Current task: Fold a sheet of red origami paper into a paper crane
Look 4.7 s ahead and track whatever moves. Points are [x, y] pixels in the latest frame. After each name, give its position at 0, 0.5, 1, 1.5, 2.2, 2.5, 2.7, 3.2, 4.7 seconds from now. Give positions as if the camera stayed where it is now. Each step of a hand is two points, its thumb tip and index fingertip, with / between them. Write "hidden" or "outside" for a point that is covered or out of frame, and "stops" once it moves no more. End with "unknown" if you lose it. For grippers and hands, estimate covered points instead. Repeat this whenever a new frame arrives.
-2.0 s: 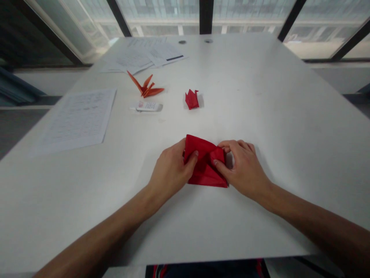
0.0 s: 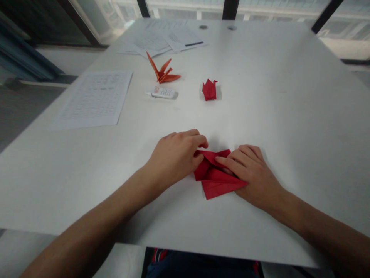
red origami paper sheet: [217, 172] [212, 168] [215, 164] [218, 164] [213, 154] [212, 157] [213, 158] [215, 158] [228, 142]
left hand: [198, 151]/[204, 149] [201, 145]/[203, 139] [203, 144]/[210, 144] [206, 155]/[210, 146] [214, 147]/[209, 128] [210, 145]/[206, 123] [206, 146]/[206, 117] [209, 165]/[213, 141] [232, 172]/[222, 129]
right hand: [226, 170]/[216, 161] [226, 178]/[217, 164] [225, 182]/[221, 182] [226, 174]/[219, 172] [220, 182]/[212, 166] [228, 179]/[218, 174] [230, 168]/[223, 160] [228, 167]/[230, 159] [238, 167]/[230, 150]

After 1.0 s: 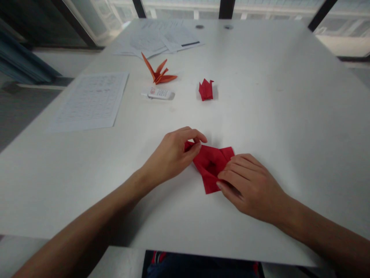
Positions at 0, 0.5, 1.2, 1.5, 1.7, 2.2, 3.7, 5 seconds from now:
red origami paper sheet: [212, 164] [215, 165] [210, 155] [208, 158] [210, 159] [212, 159] [223, 143] [215, 160]
left hand: [200, 145]/[206, 144] [203, 155]/[206, 147] [211, 147]/[206, 129] [207, 146]/[203, 124] [204, 146]/[202, 118] [206, 165]/[210, 141] [227, 173]/[217, 130] [204, 161]/[213, 145]
right hand: [222, 183]/[218, 183] [223, 175]/[217, 172] [217, 183]/[209, 167] [225, 180]/[215, 175] [227, 168]/[220, 161] [225, 167]/[227, 159] [235, 167]/[225, 151] [243, 165]/[247, 147]

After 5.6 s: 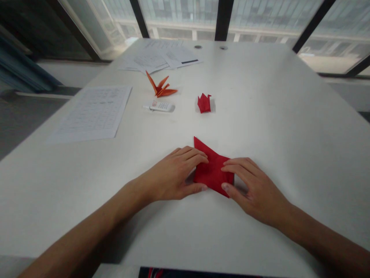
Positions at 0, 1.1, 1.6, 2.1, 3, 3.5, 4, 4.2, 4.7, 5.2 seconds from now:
red origami paper sheet: [212, 168] [215, 171] [218, 172] [215, 174] [215, 171] [222, 176] [221, 173] [223, 175] stops
left hand: [208, 189]/[209, 168] [205, 172]/[205, 173] [217, 174]/[209, 158] [202, 158]/[204, 149] [205, 158]/[204, 145] [212, 175]/[205, 138] [212, 178]/[215, 146] [213, 183]/[217, 155] [211, 180]/[217, 161] [222, 206]/[221, 181]
right hand: [226, 183]/[222, 172] [236, 166]/[230, 155] [230, 170]/[225, 159] [230, 172]/[225, 167] [228, 182]/[222, 171] [240, 168]/[233, 153] [231, 171]/[229, 155] [237, 165]/[231, 158] [233, 166]/[234, 167] [246, 158]/[236, 156]

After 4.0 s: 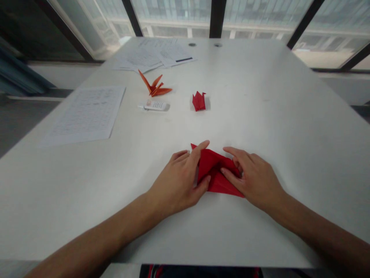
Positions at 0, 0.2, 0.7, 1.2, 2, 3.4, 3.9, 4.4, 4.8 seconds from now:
left hand: [207, 175]/[209, 144] [209, 180]/[212, 152] [207, 178]/[213, 159] [218, 203]/[217, 178] [210, 180]/[213, 163] [209, 184]/[207, 177] [210, 171]/[210, 154] [204, 169]/[207, 152] [206, 170]/[207, 157]
right hand: [227, 168]/[224, 152] [233, 162]/[227, 155] [229, 163]/[230, 164] [241, 155]/[232, 153] [230, 168]/[226, 163] [219, 184]/[217, 176] [220, 178]/[220, 175] [213, 192]/[209, 178] [211, 205]/[206, 185]

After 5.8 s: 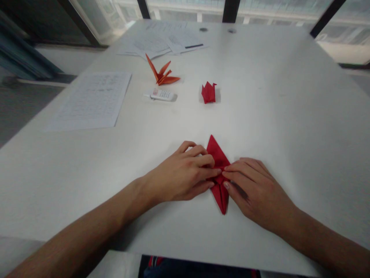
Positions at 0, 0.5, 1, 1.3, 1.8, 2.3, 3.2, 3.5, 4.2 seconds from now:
red origami paper sheet: [219, 173] [218, 170] [221, 172] [222, 172] [223, 168] [221, 167] [219, 171] [217, 177] [208, 174]
left hand: [214, 183]/[221, 175] [207, 160]/[221, 154] [214, 192]/[214, 169] [221, 179]/[211, 168] [215, 160]/[211, 136] [207, 149]/[210, 149] [207, 156]/[213, 150] [208, 157]/[206, 158] [206, 156]/[207, 142]
right hand: [227, 183]/[223, 178] [230, 182]/[224, 168] [241, 169]/[236, 168] [241, 164]/[241, 167] [234, 167]/[231, 158] [233, 164]/[231, 157] [231, 169]/[226, 160] [226, 173]/[220, 165] [220, 184]/[215, 171]

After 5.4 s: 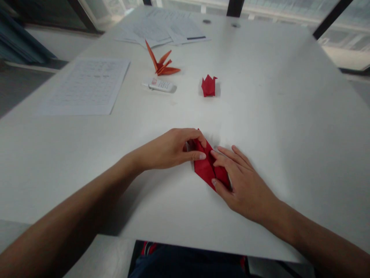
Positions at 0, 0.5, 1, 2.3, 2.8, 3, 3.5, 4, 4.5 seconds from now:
red origami paper sheet: [209, 162] [208, 160] [216, 153] [219, 159] [221, 155] [221, 154] [224, 143] [222, 151] [223, 154]
left hand: [205, 156]/[207, 151] [204, 142]/[207, 126] [206, 150]/[211, 142] [210, 158]/[217, 127] [215, 149]/[214, 128] [216, 147]/[211, 126] [214, 151]/[212, 130] [219, 151]/[210, 126] [223, 150]/[217, 140]
right hand: [216, 179]/[212, 169] [211, 183]/[205, 164] [214, 175]/[214, 152] [231, 156]/[232, 136] [235, 152]/[236, 147] [234, 150]/[233, 146] [234, 150]/[234, 150] [233, 150]/[229, 142] [234, 149]/[230, 147]

